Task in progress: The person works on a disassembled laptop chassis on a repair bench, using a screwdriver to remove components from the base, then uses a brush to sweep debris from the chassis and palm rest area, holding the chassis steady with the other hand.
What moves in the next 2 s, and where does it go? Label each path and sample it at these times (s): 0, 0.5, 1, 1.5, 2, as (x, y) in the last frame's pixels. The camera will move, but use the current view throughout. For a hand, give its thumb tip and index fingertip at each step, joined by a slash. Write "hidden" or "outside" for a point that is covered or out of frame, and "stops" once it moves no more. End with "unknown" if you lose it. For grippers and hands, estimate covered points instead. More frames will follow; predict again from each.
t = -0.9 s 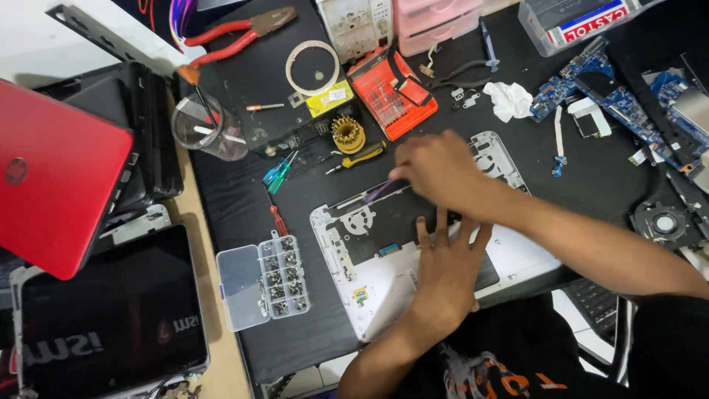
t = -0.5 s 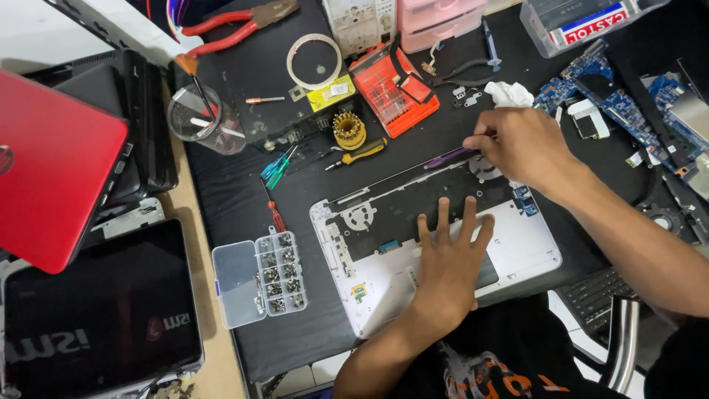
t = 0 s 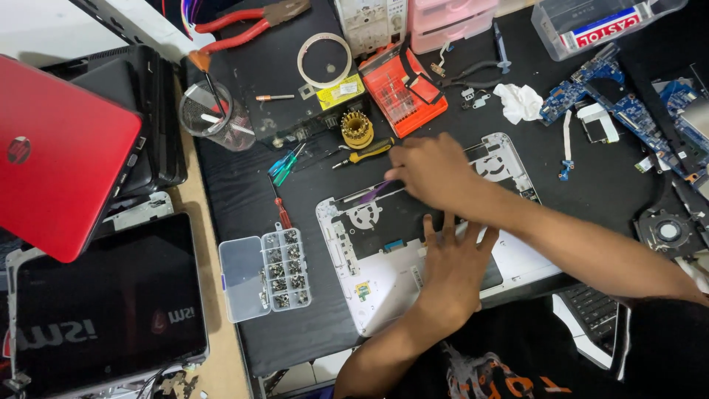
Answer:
purple brush: (378, 190) (451, 158) (377, 190) (445, 161) (409, 175)
right hand: (391, 173)/(402, 170) (470, 140)/(481, 147) (384, 173)/(398, 165) (457, 151)/(473, 148) (423, 161)/(440, 153)

